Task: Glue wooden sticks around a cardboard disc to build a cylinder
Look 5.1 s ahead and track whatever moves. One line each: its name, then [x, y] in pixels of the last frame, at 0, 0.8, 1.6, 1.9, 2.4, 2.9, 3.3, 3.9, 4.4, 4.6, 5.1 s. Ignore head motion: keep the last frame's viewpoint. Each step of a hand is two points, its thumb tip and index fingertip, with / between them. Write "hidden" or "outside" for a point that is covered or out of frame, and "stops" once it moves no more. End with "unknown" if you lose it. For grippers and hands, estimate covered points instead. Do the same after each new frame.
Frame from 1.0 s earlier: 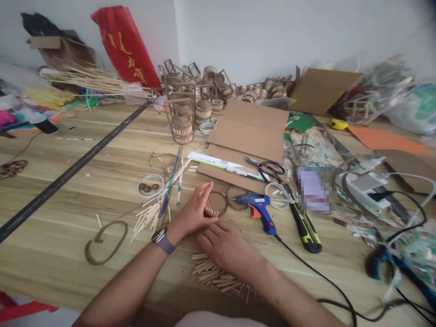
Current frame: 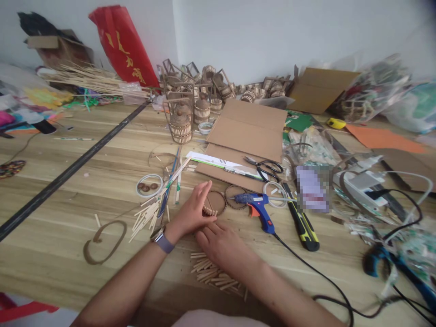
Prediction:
blue hot glue gun: [255, 202] [255, 202] [255, 202] [255, 202] [255, 202] [256, 201] [256, 202] [256, 213] [248, 222] [247, 223] [245, 224]
right hand: [203, 239]/[203, 242] [225, 216]/[221, 217] [223, 216]/[219, 217] [221, 216]/[219, 218] [220, 214]/[217, 215] [260, 203]/[260, 207] [256, 212]/[262, 219] [249, 220]/[249, 229] [242, 229]/[238, 226] [241, 230]/[237, 230] [239, 231]/[237, 229]

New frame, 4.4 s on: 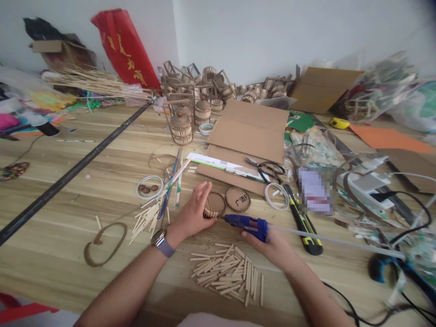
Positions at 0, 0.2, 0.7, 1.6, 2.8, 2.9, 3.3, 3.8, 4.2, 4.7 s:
blue hot glue gun: [249, 224] [248, 225] [246, 227] [245, 228] [258, 204] stops
short wooden stick: [223, 244] [223, 244] [223, 244] [223, 244] [223, 244] [223, 244] [223, 244] [225, 240] [231, 226] [221, 216]
right hand: [243, 232]/[239, 228] [241, 232]/[237, 232] [240, 233]/[238, 232] [240, 234]/[238, 231] [259, 212]/[260, 221] [266, 212]/[266, 217] [232, 248]/[227, 255] [235, 243]/[223, 243] [233, 227]/[230, 230] [223, 217]/[218, 219]

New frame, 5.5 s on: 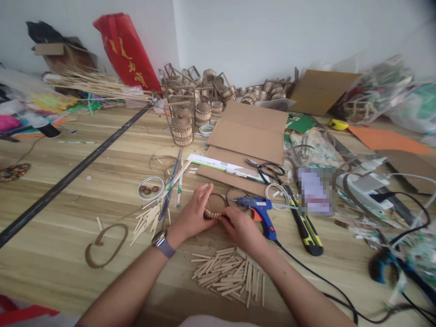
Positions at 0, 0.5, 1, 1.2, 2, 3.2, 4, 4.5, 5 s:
blue hot glue gun: [258, 204] [258, 204] [257, 204] [257, 205] [260, 215] [246, 226] [246, 226] [248, 224] [257, 204]
right hand: [220, 217]/[219, 222] [221, 218]/[217, 219] [265, 207]/[268, 217] [262, 213]/[267, 222] [253, 223]/[252, 230] [239, 232]/[237, 232] [239, 232]/[236, 229] [240, 229]/[238, 227] [265, 211]/[267, 216]

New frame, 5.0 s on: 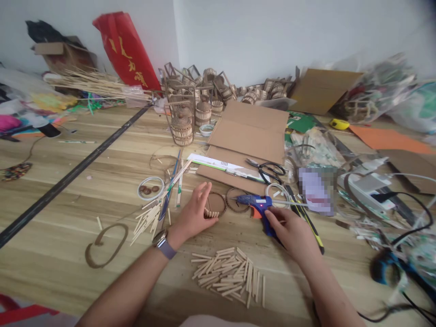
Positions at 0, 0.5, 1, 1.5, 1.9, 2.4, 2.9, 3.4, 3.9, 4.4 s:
short wooden stick: [225, 250] [228, 241] [230, 233] [222, 218] [220, 218] [219, 217] [219, 217] [219, 218] hidden hidden
right hand: [265, 211]/[267, 216] [231, 251]/[225, 258] [235, 238]/[230, 240] [225, 220]/[221, 222] [222, 220]/[219, 221] [221, 218]/[218, 222] [221, 218]/[218, 222] [221, 219]/[217, 218] [262, 207]/[264, 214] [258, 213]/[266, 220]

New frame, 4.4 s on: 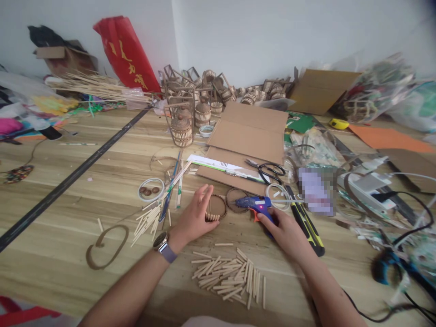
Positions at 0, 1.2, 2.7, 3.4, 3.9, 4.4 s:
blue hot glue gun: [258, 204] [250, 227] [248, 227] [258, 203] stops
short wooden stick: [223, 244] [223, 244] [223, 244] [223, 244] [226, 235] [228, 227]
right hand: [258, 214]/[266, 220] [244, 234]/[239, 233] [242, 233]/[240, 235] [262, 211]/[264, 215] [224, 248]/[223, 255] [235, 232]/[229, 234]

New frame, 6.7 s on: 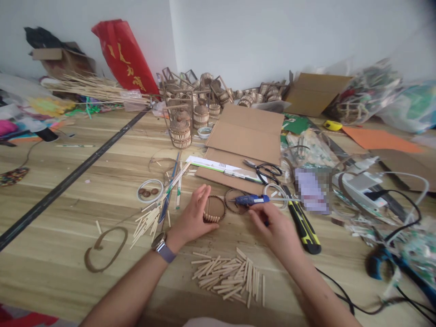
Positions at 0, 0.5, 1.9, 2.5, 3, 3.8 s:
blue hot glue gun: [255, 201] [255, 203] [249, 226] [249, 228] [248, 228] [256, 218]
right hand: [251, 211]/[251, 214] [256, 210]/[263, 218] [242, 233]/[237, 229] [240, 233]/[238, 232] [240, 234]/[237, 232] [246, 223]/[246, 225]

